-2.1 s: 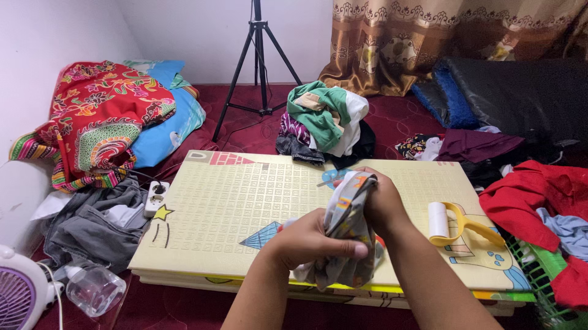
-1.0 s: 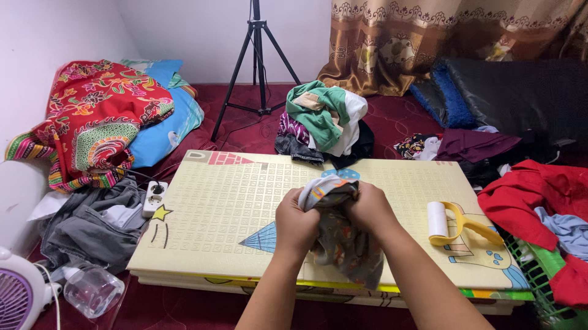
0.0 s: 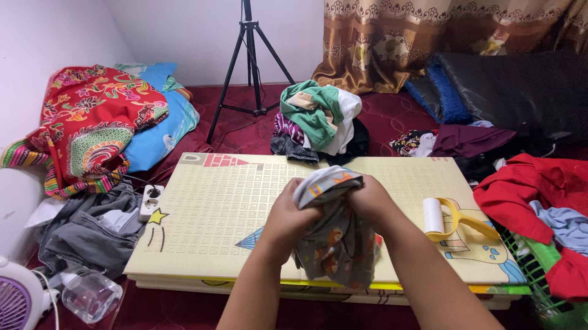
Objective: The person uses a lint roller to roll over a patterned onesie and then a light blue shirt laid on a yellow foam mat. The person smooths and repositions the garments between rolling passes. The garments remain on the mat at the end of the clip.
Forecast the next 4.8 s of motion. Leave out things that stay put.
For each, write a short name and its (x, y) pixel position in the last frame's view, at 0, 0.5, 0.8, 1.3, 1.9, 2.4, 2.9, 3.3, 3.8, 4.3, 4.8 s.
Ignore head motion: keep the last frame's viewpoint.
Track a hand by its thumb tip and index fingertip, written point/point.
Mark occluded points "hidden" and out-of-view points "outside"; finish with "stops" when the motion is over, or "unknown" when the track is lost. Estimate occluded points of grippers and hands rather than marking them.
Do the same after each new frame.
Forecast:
grey fox-print onesie top with orange cuffs: (334, 231) (328, 233) (334, 232) (325, 233) (306, 228) (281, 221) (289, 235) (327, 212) (306, 174) (298, 169) (300, 184)
left hand: (318, 211)/(316, 189) (304, 202)/(312, 190) (325, 206)/(329, 197) (320, 205)/(333, 200) (293, 187)/(300, 186) (210, 197)/(214, 199) (251, 199)/(272, 190) (297, 257)/(294, 238) (223, 153)/(220, 146) (234, 213)/(237, 211) (246, 231)/(244, 222)
right hand: (339, 186)/(327, 183) (325, 198)/(325, 182) (334, 196)/(334, 174) (320, 203)/(324, 184) (353, 156)/(339, 161) (472, 143)/(467, 153) (319, 216)/(315, 190) (405, 165)/(408, 162) (398, 122)/(380, 118) (373, 190)/(363, 185) (395, 190)/(400, 191)

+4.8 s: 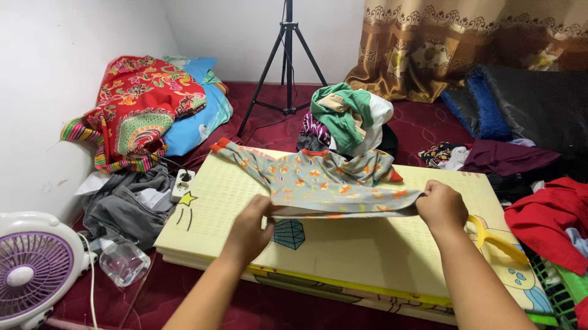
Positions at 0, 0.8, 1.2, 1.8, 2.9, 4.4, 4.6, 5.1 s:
grey fox-print onesie top with orange cuffs: (326, 183) (365, 213) (332, 227) (311, 263) (301, 268) (301, 278) stops
yellow lint roller: (481, 235) (481, 235) (481, 235) (481, 235) (481, 235) (481, 235) (479, 229) (382, 206)
left hand: (271, 222)/(270, 213) (282, 208)/(285, 196) (234, 231)/(248, 215) (287, 209)/(279, 194) (314, 240)/(316, 223) (315, 281)/(329, 253) (325, 254)/(321, 235) (318, 269)/(298, 211)
right hand: (422, 200)/(427, 201) (419, 168)/(410, 168) (420, 266)/(392, 252) (371, 223)/(373, 209) (371, 208)/(392, 188) (430, 217)/(420, 209) (454, 225)/(445, 211) (376, 201)/(377, 207)

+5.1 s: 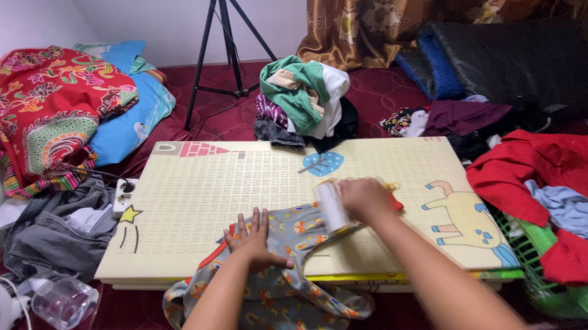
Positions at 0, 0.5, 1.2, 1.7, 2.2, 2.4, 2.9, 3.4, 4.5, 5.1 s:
grey fox-print onesie top with orange cuffs: (271, 280) (271, 280) (271, 280) (271, 280) (271, 280) (270, 280) (272, 249) (239, 164) (235, 188) (235, 188)
yellow lint roller: (347, 205) (431, 198) (395, 203) (294, 232) (448, 215) (458, 213) (458, 213) (458, 213) (342, 208) (268, 227)
left hand: (291, 271)/(263, 210) (290, 273)/(259, 209) (290, 272)/(259, 208) (287, 271)/(262, 207) (286, 265)/(260, 206) (270, 260)/(256, 235) (242, 179)/(251, 171) (246, 217)/(253, 198) (257, 251)/(243, 208) (258, 253)/(246, 207)
right hand: (343, 189)/(345, 194) (426, 179)/(435, 190) (390, 184)/(399, 196) (288, 208)/(300, 221) (450, 197)/(452, 198) (388, 210)/(382, 181) (376, 176)/(366, 174) (404, 182)/(396, 181) (348, 195)/(339, 193) (271, 203)/(280, 211)

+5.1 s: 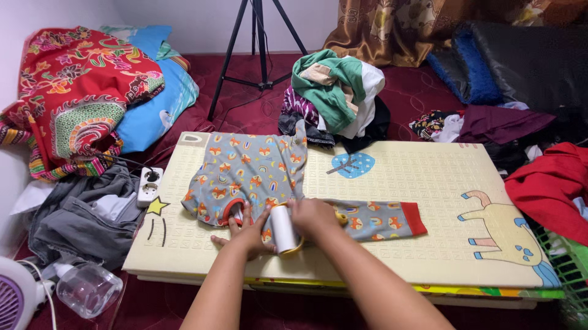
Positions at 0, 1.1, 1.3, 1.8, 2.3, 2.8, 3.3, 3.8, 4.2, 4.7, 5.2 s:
grey fox-print onesie top with orange cuffs: (257, 183) (257, 183) (261, 189) (288, 185) (372, 166) (399, 195) (398, 194) (402, 186) (400, 200) (396, 193) (396, 193)
yellow lint roller: (298, 227) (449, 223) (472, 229) (507, 247) (507, 247) (507, 247) (507, 247) (507, 247) (507, 247) (478, 232) (285, 245)
left hand: (282, 252)/(268, 205) (280, 257)/(264, 210) (259, 249)/(263, 222) (348, 218)/(331, 193) (256, 191)/(255, 177) (273, 233)/(269, 231) (267, 231)/(250, 230) (250, 199)/(238, 169) (254, 252)/(247, 216) (256, 252)/(247, 231) (250, 257)/(239, 219)
right hand: (294, 202)/(302, 210) (442, 199)/(450, 209) (472, 209)/(479, 214) (330, 206)/(330, 183) (462, 124)/(455, 124) (406, 196)/(406, 173) (390, 233)/(387, 218) (398, 181)/(406, 176) (421, 220)/(425, 209) (462, 200)/(476, 206) (289, 214)/(295, 218)

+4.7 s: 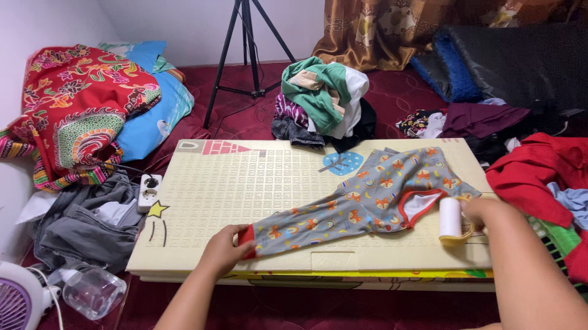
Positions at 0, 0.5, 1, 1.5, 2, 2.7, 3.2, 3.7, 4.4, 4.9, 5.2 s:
grey fox-print onesie top with orange cuffs: (390, 188) (390, 188) (390, 188) (390, 188) (390, 188) (396, 189) (390, 205) (391, 194) stops
yellow lint roller: (461, 221) (273, 227) (271, 213) (402, 207) (296, 217) (366, 219) (394, 210) (302, 197) (367, 196) (358, 208) (346, 196)
left hand: (254, 248)/(245, 227) (249, 253)/(238, 216) (248, 257)/(255, 230) (247, 264)/(255, 227) (247, 262)/(255, 225) (252, 259)/(254, 241) (259, 230)/(259, 237) (254, 229)/(244, 231) (253, 235)/(249, 240) stops
right hand: (456, 197)/(470, 202) (286, 211)/(292, 216) (304, 205)/(309, 204) (414, 193)/(418, 193) (313, 202)/(325, 210) (361, 235)/(358, 196) (409, 217)/(409, 216) (318, 197)/(326, 196) (378, 198)/(395, 197) (368, 203)/(374, 201) (354, 199)/(370, 199)

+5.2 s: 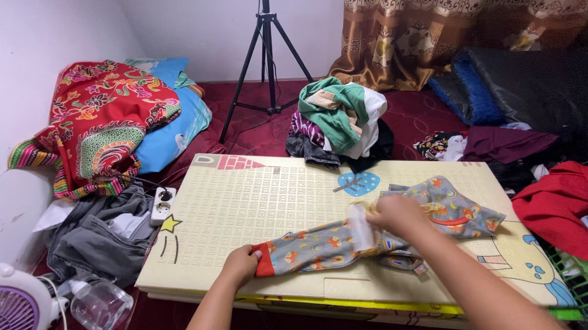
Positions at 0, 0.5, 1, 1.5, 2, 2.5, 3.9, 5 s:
grey fox-print onesie top with orange cuffs: (409, 220) (409, 220) (409, 220) (388, 219) (380, 214) (343, 159) (336, 212) (336, 212)
yellow lint roller: (371, 226) (413, 234) (537, 268) (537, 268) (537, 268) (537, 268) (352, 251) (359, 257)
left hand: (260, 252)/(257, 252) (252, 249)/(251, 249) (293, 233)/(290, 218) (323, 215)/(322, 211) (300, 194)/(302, 189) (254, 126)/(244, 101) (287, 276)/(268, 234) (281, 273)/(265, 232)
right hand: (368, 219)/(385, 220) (405, 224)/(419, 231) (480, 233)/(479, 218) (444, 207)/(443, 198) (432, 179)/(421, 187) (379, 252)/(348, 200) (351, 225)/(354, 229) (354, 235)/(353, 230)

